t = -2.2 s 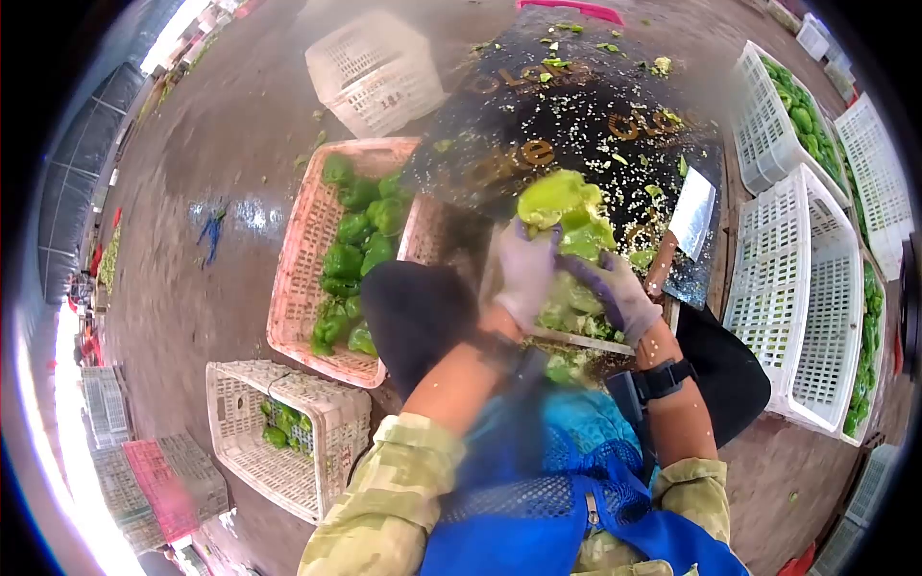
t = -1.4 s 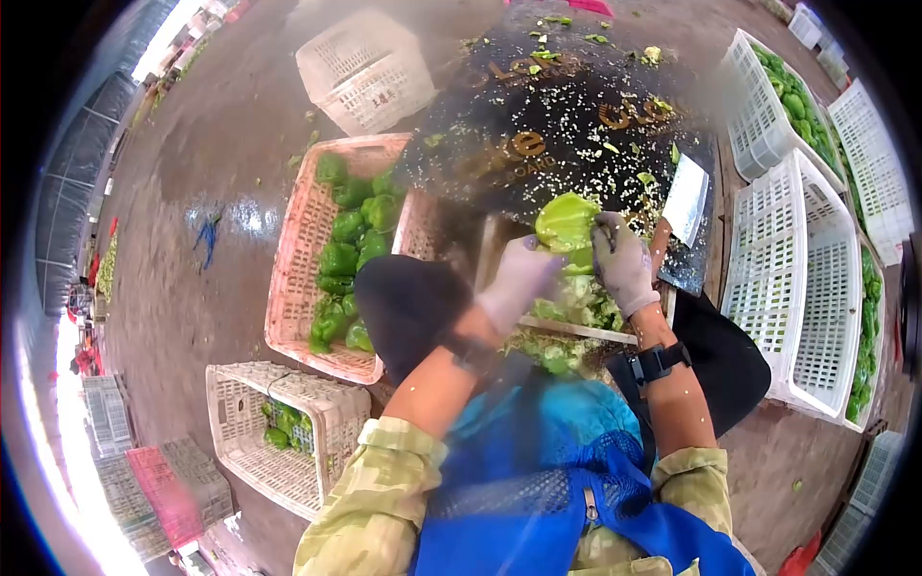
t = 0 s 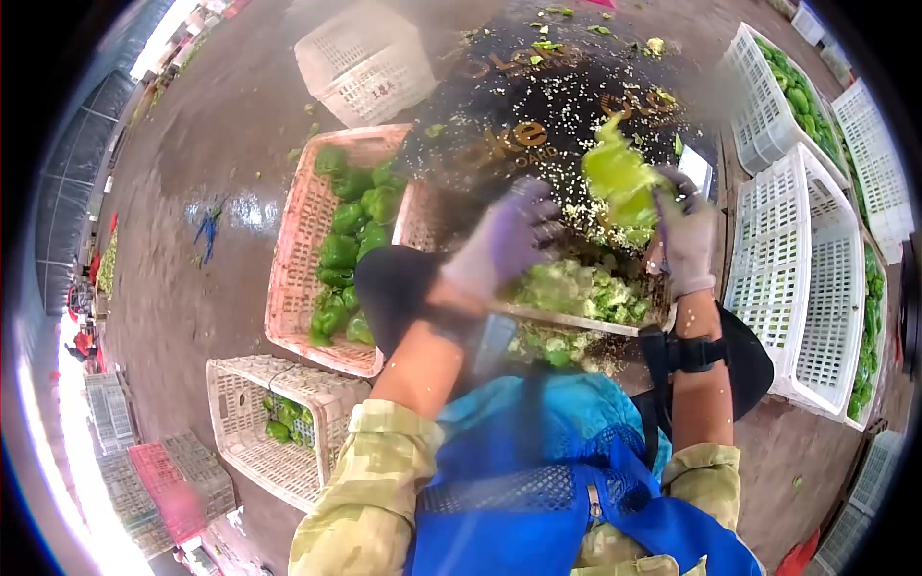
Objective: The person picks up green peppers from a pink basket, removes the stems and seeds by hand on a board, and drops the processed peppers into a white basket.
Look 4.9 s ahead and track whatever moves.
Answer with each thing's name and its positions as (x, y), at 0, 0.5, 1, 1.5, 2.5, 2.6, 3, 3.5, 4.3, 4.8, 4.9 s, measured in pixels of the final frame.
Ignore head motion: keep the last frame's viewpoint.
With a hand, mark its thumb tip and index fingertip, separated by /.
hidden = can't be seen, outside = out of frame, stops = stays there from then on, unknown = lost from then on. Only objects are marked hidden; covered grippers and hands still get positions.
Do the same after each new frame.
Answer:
split green pepper: (619, 176) (652, 168) (816, 207) hidden hidden hidden hidden hidden hidden hidden hidden
green bell pepper: hidden hidden hidden hidden (333, 214) (362, 176) (599, 190) (601, 216) (553, 206) (600, 227) (606, 240)
left hand: (531, 182)/(549, 188) (495, 166)/(529, 184) (412, 112)/(455, 111) (315, 286)/(310, 275) (313, 235)/(322, 219) (325, 172)/(350, 164) (594, 195)/(605, 161) (616, 209)/(594, 179) (520, 173)/(568, 182) (570, 181)/(617, 211) (592, 185)/(632, 215)
right hand: (654, 189)/(657, 170) (679, 184)/(680, 155) (781, 252)/(772, 238) (602, 170)/(603, 159) (540, 188)/(544, 166) (509, 198)/(513, 161) (598, 230)/(619, 164) (614, 233)/(611, 191) (640, 195)/(643, 175) (719, 206)/(731, 165) (642, 242)/(626, 182)

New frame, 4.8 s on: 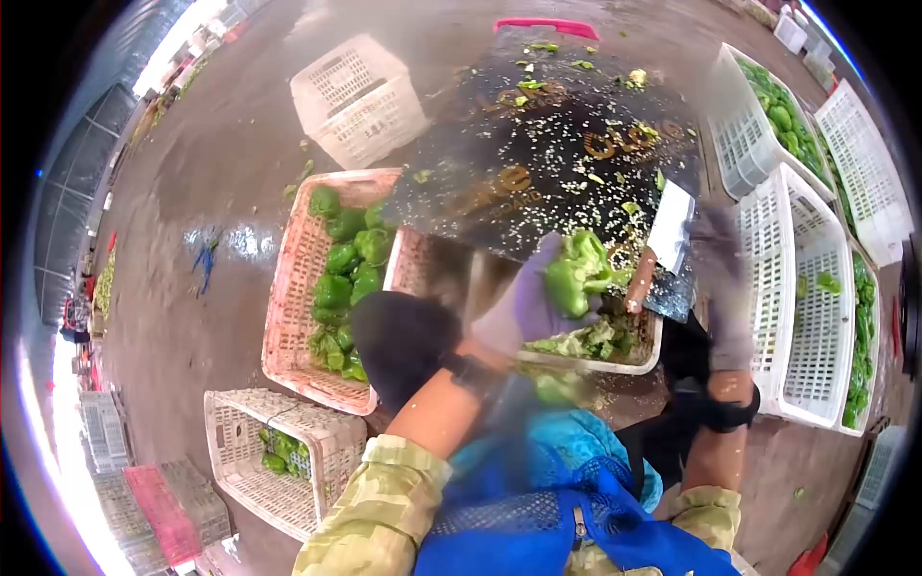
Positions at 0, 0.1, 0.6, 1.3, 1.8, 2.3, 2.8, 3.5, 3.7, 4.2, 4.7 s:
green bell pepper: (579, 272) (581, 286) (560, 253) (554, 314) (553, 295) (560, 298) (563, 286) (555, 236) (575, 181) (575, 181) (571, 227)
left hand: (548, 232)/(595, 257) (567, 238)/(609, 262) (556, 260)/(554, 224) (550, 284)/(577, 274) (542, 294)/(556, 267) (564, 314)/(564, 280) (537, 279)/(552, 271) (526, 245)/(550, 248) (519, 248)/(534, 247) (488, 187)/(503, 182) (529, 173)/(543, 177)
right hand: (694, 248)/(706, 204) (616, 290)/(599, 235) (585, 284)/(579, 267) (545, 356)/(538, 308) (534, 329)/(541, 274) (544, 323)/(541, 298) (565, 292)/(572, 261) (588, 318)/(569, 288) (594, 323)/(583, 285) (584, 197)/(587, 139) (556, 195)/(552, 174)

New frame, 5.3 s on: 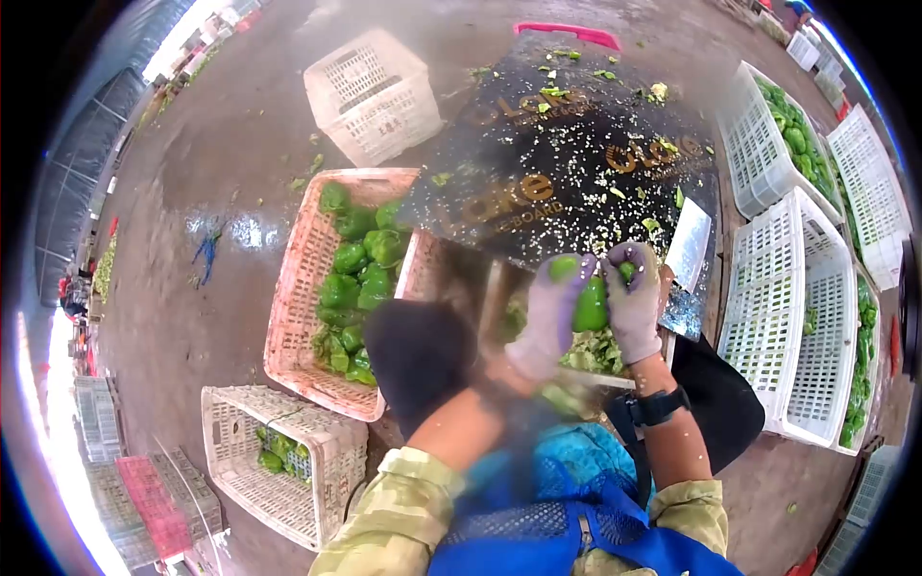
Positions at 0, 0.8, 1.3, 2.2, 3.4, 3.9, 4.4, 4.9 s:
green bell pepper: (588, 297) (577, 316) (564, 304) (765, 247) hidden hidden hidden hidden
green bell pepper: hidden hidden hidden hidden (351, 226) (616, 261) (656, 329) (630, 311)
left hand: (587, 263)/(579, 260) (588, 275)/(599, 277) (547, 264)/(571, 274) (557, 207)/(576, 213) (349, 237)/(356, 228) (583, 238)/(625, 253) (650, 368)/(655, 307) (618, 339)/(613, 296)
right hand: (609, 265)/(613, 255) (604, 328)/(592, 316) (624, 310)/(622, 303) (770, 269)/(747, 255) (605, 241)/(604, 223) (653, 271)/(619, 227) (705, 335)/(650, 268) (626, 346)/(629, 291)

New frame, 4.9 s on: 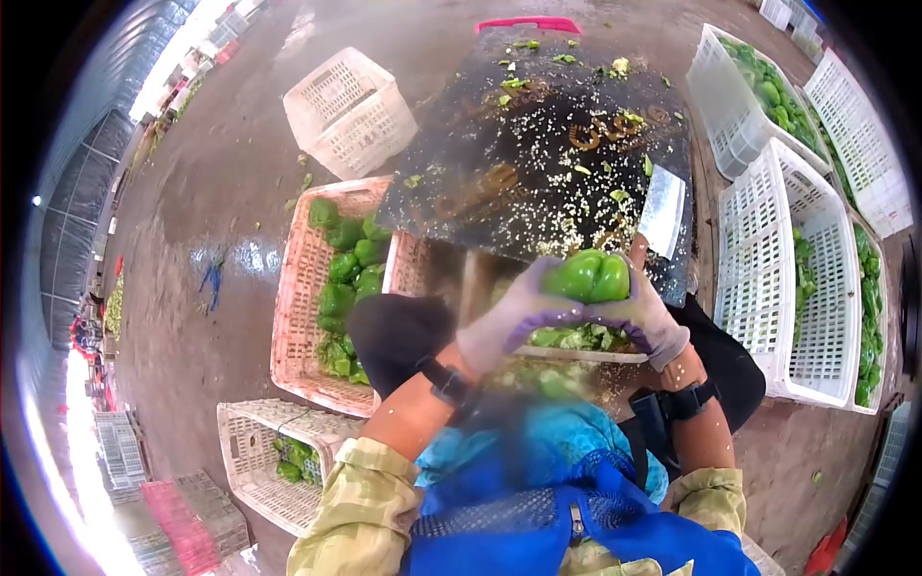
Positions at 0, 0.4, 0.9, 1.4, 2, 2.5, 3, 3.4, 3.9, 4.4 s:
green bell pepper: (588, 278) (579, 275) (557, 256) (558, 311) (558, 300) (515, 275) (548, 264) (568, 269) (594, 278) (585, 289)
left hand: (576, 306)/(572, 267) (579, 310)/(562, 266) (542, 248)/(586, 255) (557, 262)/(586, 259) (541, 264)/(556, 263) (493, 240)/(526, 229) (523, 246)/(545, 235) (518, 252)/(541, 251) (588, 303)/(591, 257) (572, 309)/(578, 276)
right hand: (584, 312)/(586, 259) (642, 268)/(651, 252) (723, 253)/(717, 222) (570, 332)/(560, 291) (557, 316)/(564, 285) (588, 308)/(588, 284) (548, 321)/(561, 283) (812, 250)/(804, 238) (598, 294)/(600, 251) (583, 301)/(591, 279)

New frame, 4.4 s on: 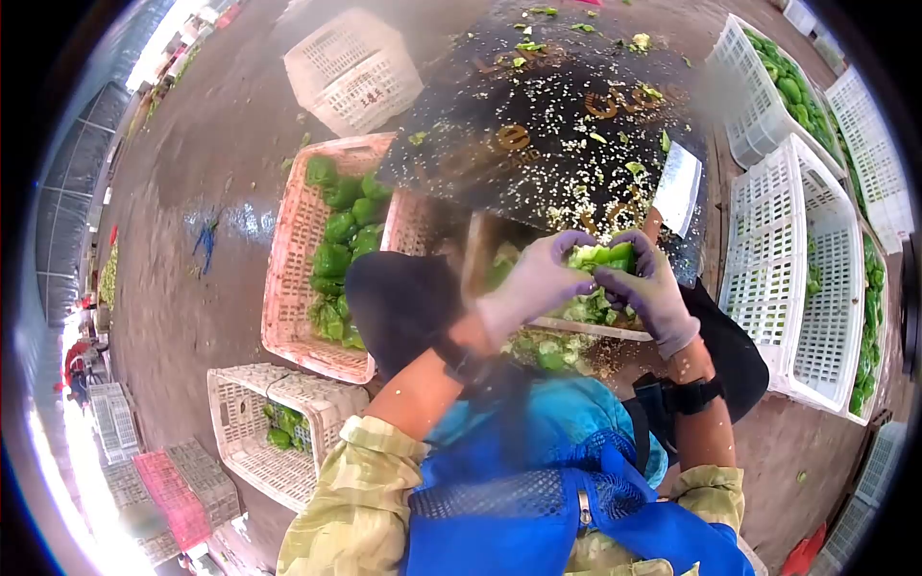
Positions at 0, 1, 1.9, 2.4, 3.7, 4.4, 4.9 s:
broken green pepper piece: hidden hidden (345, 245) (294, 149) (538, 181) (517, 189) (531, 204)
green pepper half with seed core: hidden hidden hidden (337, 184) (633, 183) stops
left hand: (587, 279)/(594, 245) (329, 196)/(328, 184) (339, 253)/(335, 238) (299, 174)/(297, 123) (539, 228)/(554, 195) (524, 202)/(530, 188) (528, 213)/(542, 202)
right hand: (600, 271)/(610, 248) (763, 197)/(751, 175) (578, 183)/(582, 170) (519, 243)/(516, 198) (571, 241)/(557, 202) (573, 253)/(585, 219) (565, 244)/(570, 230)

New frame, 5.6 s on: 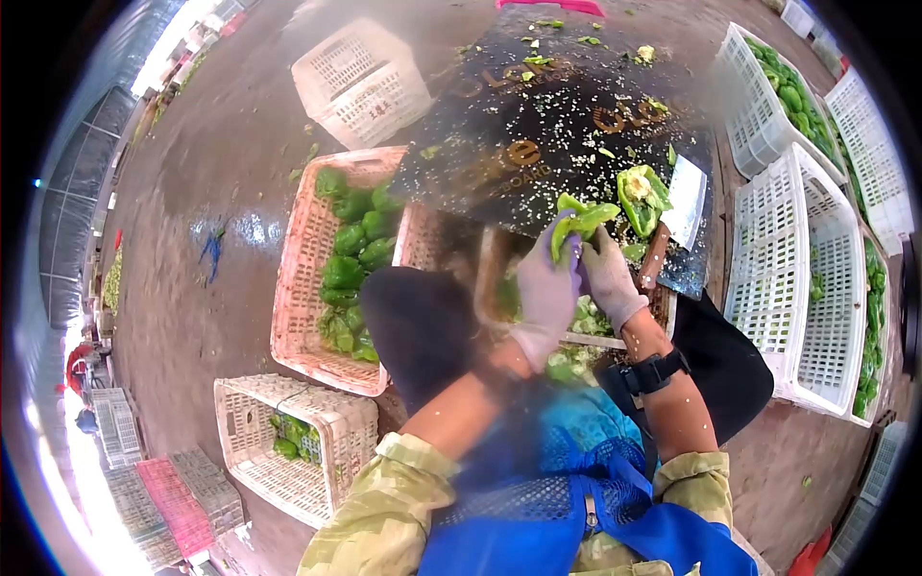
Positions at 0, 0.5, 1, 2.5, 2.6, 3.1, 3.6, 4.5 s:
broken green pepper piece: (581, 222) (565, 218) (587, 222) (613, 257) (596, 242) (595, 236) hidden hidden
green pepper half with seed core: (643, 199) (643, 199) (643, 199) (643, 199) (643, 199) (643, 199) (643, 199) (588, 256)
left hand: (576, 237)/(571, 218) (557, 227)/(559, 220) (580, 226)/(577, 213) (581, 266)/(594, 245) (569, 253)/(576, 228) (594, 264)/(598, 243) (557, 211)/(566, 202) (572, 221)/(607, 228)
right hand: (576, 241)/(575, 235) (601, 252)/(587, 241) (594, 255)/(588, 230) (604, 250)/(602, 242) (590, 268)/(590, 261) (604, 240)/(607, 217) (700, 189)/(707, 178) (575, 292)/(583, 248)

